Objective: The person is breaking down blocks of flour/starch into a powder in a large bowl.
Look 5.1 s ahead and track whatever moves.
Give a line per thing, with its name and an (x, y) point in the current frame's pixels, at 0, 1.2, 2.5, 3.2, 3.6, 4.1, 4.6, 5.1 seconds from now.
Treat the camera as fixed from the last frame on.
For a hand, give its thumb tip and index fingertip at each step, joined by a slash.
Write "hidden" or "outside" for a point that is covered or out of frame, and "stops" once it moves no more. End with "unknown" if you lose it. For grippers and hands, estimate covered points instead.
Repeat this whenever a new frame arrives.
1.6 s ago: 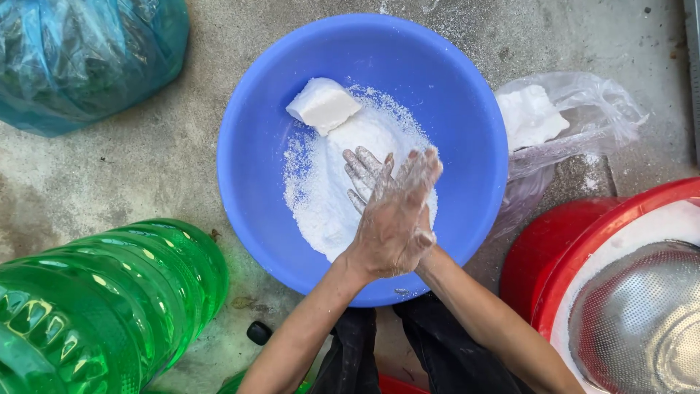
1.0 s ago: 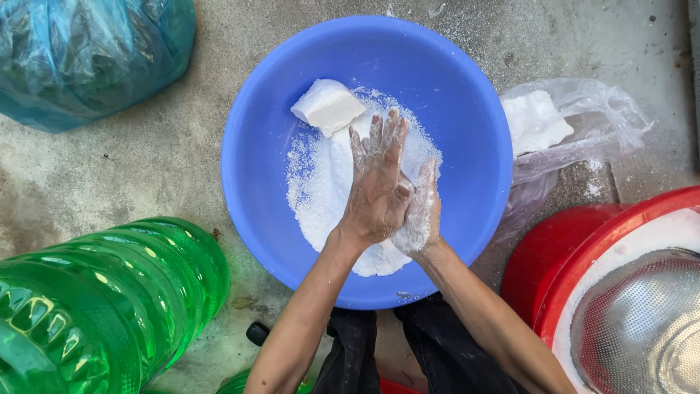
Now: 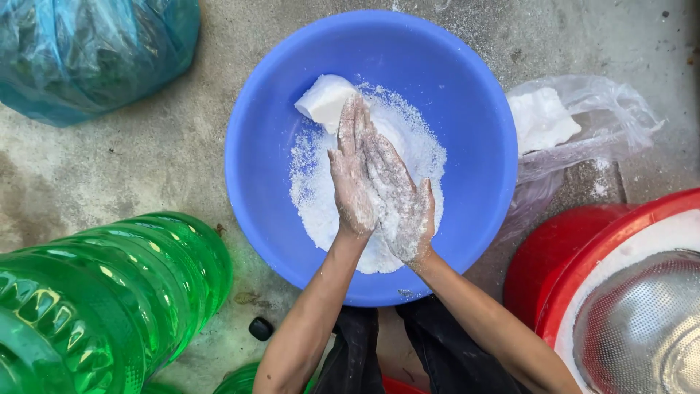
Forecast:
large white starch block: (325, 102) (325, 102) (338, 94) (333, 97) (371, 95) stops
small white starch chunk: hidden hidden hidden hidden (332, 124) (393, 175) (409, 184) (407, 195)
left hand: (328, 149)/(346, 106) (385, 153)/(375, 100) (319, 112)/(315, 97) (320, 123)/(306, 101) (339, 139)/(331, 119) (370, 155)/(386, 156) (438, 176)/(438, 178) (412, 182)/(417, 185)
right hand: (412, 179)/(374, 153) (414, 172)/(377, 161) (347, 135)/(354, 83) (336, 131)/(345, 80) (355, 111)/(354, 94) (435, 175)/(440, 172) (437, 164)/(403, 166) (421, 161)/(392, 158)

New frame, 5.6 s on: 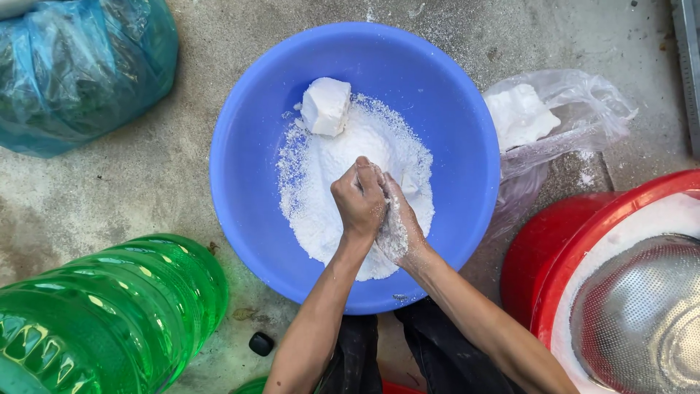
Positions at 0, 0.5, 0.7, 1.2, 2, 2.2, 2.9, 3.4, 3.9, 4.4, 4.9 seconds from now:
small white starch chunk: (377, 182) (380, 193) (378, 188) (395, 187) (390, 190) (379, 182) hidden hidden hidden hidden hidden
left hand: (364, 161)/(377, 178) (395, 179)/(390, 178) (356, 151)/(372, 172) (388, 175)/(388, 169) (373, 191)/(377, 168) (361, 162)/(359, 144) (385, 210)/(390, 165) (355, 202)/(369, 163) (408, 198)/(416, 151) (414, 206)/(415, 163) (428, 223)/(433, 174)
right hand: (389, 179)/(366, 171) (394, 188)/(378, 186) (390, 173)/(371, 156) (406, 171)/(384, 157) (428, 167)/(392, 163) (401, 169)/(375, 154) (416, 175)/(370, 163) (412, 187)/(379, 167) (408, 185)/(382, 171) (408, 189)/(399, 162) (417, 193)/(405, 161)

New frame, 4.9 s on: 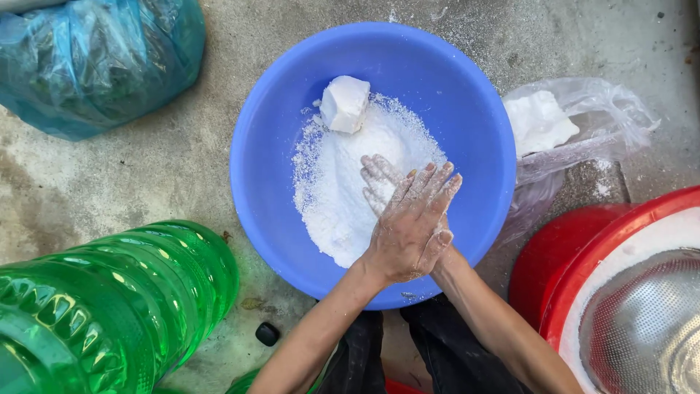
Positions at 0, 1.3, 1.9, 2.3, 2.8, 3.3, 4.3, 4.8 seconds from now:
left hand: (447, 225)/(454, 176) (435, 220)/(433, 174) (427, 209)/(425, 149) (433, 223)/(447, 164) (422, 209)/(423, 156) (443, 234)/(443, 171) (447, 222)/(455, 163) (374, 207)/(402, 158)
right hand: (436, 195)/(424, 163) (419, 192)/(403, 171) (422, 195)/(400, 165) (409, 199)/(387, 177) (421, 185)/(392, 169) (424, 169)/(378, 152) (433, 195)/(432, 161) (444, 163)/(401, 143)

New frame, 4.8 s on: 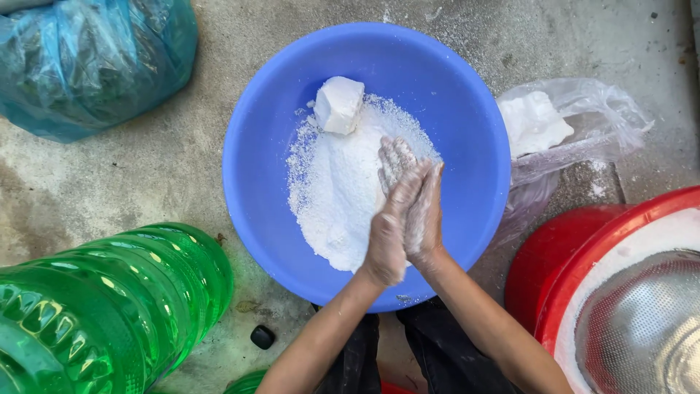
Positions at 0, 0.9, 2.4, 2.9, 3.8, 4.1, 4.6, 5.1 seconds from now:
small white starch chunk: hidden hidden hidden hidden (409, 183) (391, 185) (386, 193) hidden
left hand: (372, 208)/(400, 159) (429, 240)/(432, 168) (371, 201)/(365, 139) (381, 144)/(366, 96) (410, 182)/(407, 162) (411, 182)/(405, 167) (395, 184)/(396, 181) (405, 210)/(402, 197)
right hand: (441, 163)/(399, 143) (416, 180)/(394, 156) (414, 181)/(372, 167) (433, 177)/(395, 173) (421, 187)/(413, 183) (413, 177)/(385, 196) (399, 178)/(371, 185) (397, 178)/(366, 182)

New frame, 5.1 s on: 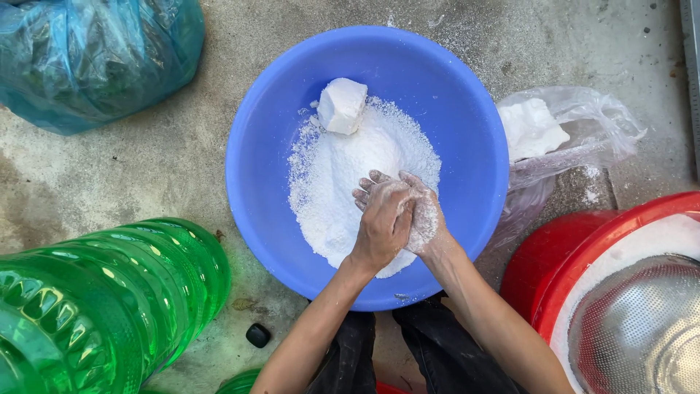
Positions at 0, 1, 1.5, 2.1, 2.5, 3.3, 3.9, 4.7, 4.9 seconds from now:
small white starch chunk: hidden hidden (399, 191) (403, 199) (401, 197) (411, 181) (388, 175) (404, 176) (399, 183)
left hand: (411, 204)/(409, 190) (397, 193)/(401, 177) (416, 181)/(409, 172) (409, 181)/(411, 176) (397, 172)/(397, 161) (398, 168)/(401, 159) (392, 163)/(396, 160) (409, 176)/(403, 159) (395, 178)/(398, 165)
right hand: (401, 173)/(371, 176) (389, 177)/(362, 179) (405, 161)/(388, 158) (413, 160)/(396, 159) (411, 169)/(391, 160) (429, 155)/(406, 145) (413, 158)/(396, 151) (420, 152)/(403, 140) (419, 158)/(400, 150)

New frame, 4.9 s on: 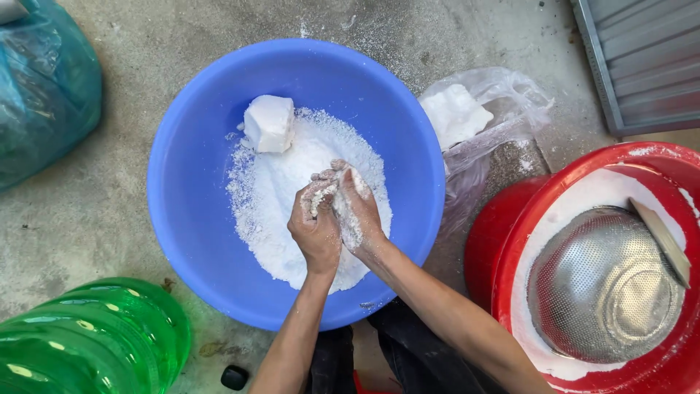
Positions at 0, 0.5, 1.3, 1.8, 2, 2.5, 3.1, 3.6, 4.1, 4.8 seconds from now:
left hand: (331, 195)/(331, 181) (300, 188)/(311, 157) (296, 195)/(289, 160) (322, 215)/(327, 173) (324, 202)/(327, 156) (366, 211)/(368, 169) (371, 187)/(373, 139) (388, 187)/(381, 140) (392, 220)/(397, 178) (398, 198)/(402, 154)
right hand: (351, 171)/(333, 164) (346, 199)/(326, 160) (324, 198)/(291, 181) (350, 192)/(331, 165) (347, 199)/(319, 171) (364, 180)/(342, 177) (359, 192)/(334, 192) (372, 180)/(349, 166) (388, 167)/(344, 160) (354, 198)/(355, 180)

